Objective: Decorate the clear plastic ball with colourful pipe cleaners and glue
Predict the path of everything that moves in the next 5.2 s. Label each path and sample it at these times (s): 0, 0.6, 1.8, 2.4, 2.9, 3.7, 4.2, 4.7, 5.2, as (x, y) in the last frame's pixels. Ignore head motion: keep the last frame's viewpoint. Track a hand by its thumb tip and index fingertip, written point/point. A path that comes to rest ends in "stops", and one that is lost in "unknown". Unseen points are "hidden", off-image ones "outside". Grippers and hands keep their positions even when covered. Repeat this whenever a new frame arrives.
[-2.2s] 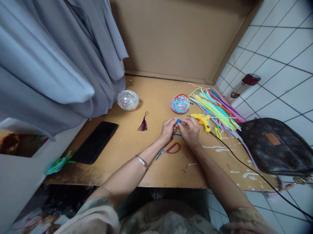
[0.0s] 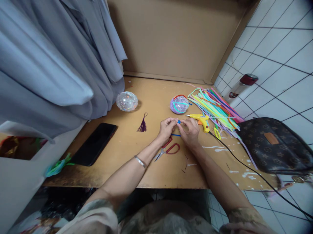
small blue pipe cleaner coil: (179, 122) (178, 122) (178, 122) (175, 119) (177, 120) (180, 121) (186, 118) (185, 118) (182, 120)
clear plastic ball with colourful pipe cleaner trim: (179, 104) (179, 104) (179, 104) (179, 104) (179, 104) (179, 104) (180, 103) (181, 103) (176, 111)
left hand: (179, 118)/(174, 126) (179, 119)/(175, 126) (179, 120)/(176, 125) (177, 118)/(174, 122) (177, 117)/(175, 124) (176, 119)/(172, 116) (186, 111)/(172, 93) (185, 112)/(175, 97) (180, 120)/(169, 105)
right hand: (178, 124)/(178, 122) (178, 124)/(178, 123) (178, 124)/(177, 121) (180, 122)/(179, 123) (180, 122)/(177, 117) (180, 122)/(180, 121) (187, 119)/(187, 118) (185, 120)/(185, 119) (182, 121)/(182, 119)

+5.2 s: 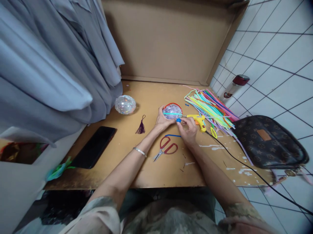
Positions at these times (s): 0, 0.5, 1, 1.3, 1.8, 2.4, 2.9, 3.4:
clear plastic ball with colourful pipe cleaner trim: (173, 112) (171, 117) (170, 118) (170, 117) (170, 116) (172, 114) stops
left hand: (177, 121)/(166, 106) (176, 127)/(165, 112) (175, 126)/(164, 111) (175, 126)/(164, 111) (176, 124)/(165, 107) (175, 124)/(168, 108) (174, 123)/(168, 108) (170, 123)/(168, 109)

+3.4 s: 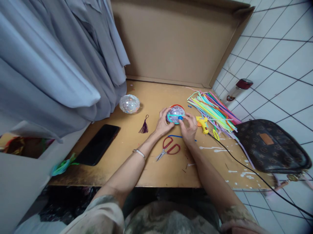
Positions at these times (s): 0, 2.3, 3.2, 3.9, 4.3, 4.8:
small blue pipe cleaner coil: (180, 118) hidden (173, 131) stops
right hand: (180, 120)/(181, 117) (185, 120)/(186, 113) (181, 120)/(183, 112) (182, 120)/(183, 112) (178, 126)/(177, 128) (175, 131)/(174, 133)

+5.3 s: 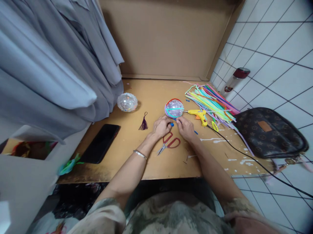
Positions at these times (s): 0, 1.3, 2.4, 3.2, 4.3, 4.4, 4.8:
long blue pipe cleaner: (183, 125) (184, 120) (182, 125) (177, 120) (184, 120) (185, 119) (188, 119)
left hand: (170, 125)/(173, 123) (172, 122)/(173, 123) (170, 120)/(170, 126) (163, 120)/(164, 124) (168, 125)/(168, 127) (168, 125)/(168, 127) (168, 119)/(169, 123)
right hand: (177, 121)/(175, 122) (177, 120)/(174, 121) (173, 120)/(172, 122) (181, 117)/(180, 119) (188, 113)/(188, 115) (185, 116)/(183, 116) (181, 115)/(182, 118)

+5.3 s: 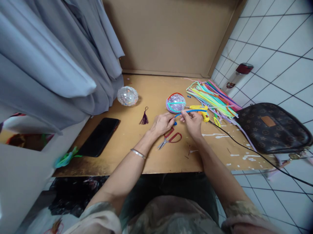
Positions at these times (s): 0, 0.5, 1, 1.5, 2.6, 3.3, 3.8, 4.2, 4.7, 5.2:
long blue pipe cleaner: (189, 111) (178, 120) (189, 110) (193, 108) (193, 108) (193, 108) (191, 107) (187, 115) (194, 109) (193, 107)
left hand: (173, 119)/(174, 124) (168, 115)/(166, 120) (169, 109)/(169, 114) (177, 118)/(175, 121) (178, 120)/(176, 122) (179, 123)/(176, 124) (178, 120)/(175, 120) (175, 115)/(171, 118) (176, 114)/(173, 117) (179, 118)/(177, 120)
right hand: (181, 110)/(181, 113) (172, 119)/(168, 120) (186, 108)/(181, 112) (189, 107)/(184, 112) (189, 107)/(184, 113) (189, 107)/(184, 113) (184, 109)/(182, 116) (179, 114)/(176, 120) (186, 110)/(181, 114) (186, 108)/(182, 114)

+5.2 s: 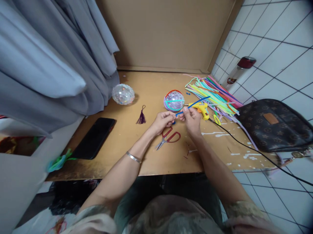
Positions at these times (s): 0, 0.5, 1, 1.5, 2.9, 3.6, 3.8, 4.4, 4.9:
long blue pipe cleaner: (192, 105) (190, 105) (173, 124) (191, 107) (185, 115) (188, 107) (188, 107) (177, 123) (191, 110)
left hand: (177, 117)/(176, 119) (176, 120)/(176, 121) (170, 112)/(166, 115) (174, 113)/(174, 117) (172, 112)/(170, 115) (178, 114)/(174, 119) (178, 114)/(173, 119) (171, 108)/(167, 116) (176, 110)/(173, 116)
right hand: (184, 106)/(181, 113) (183, 106)/(181, 115) (169, 118)/(168, 121) (184, 106)/(183, 115) (175, 113)/(174, 119) (179, 110)/(180, 117) (179, 109)/(182, 117) (171, 118)/(170, 124) (184, 113)/(184, 117)

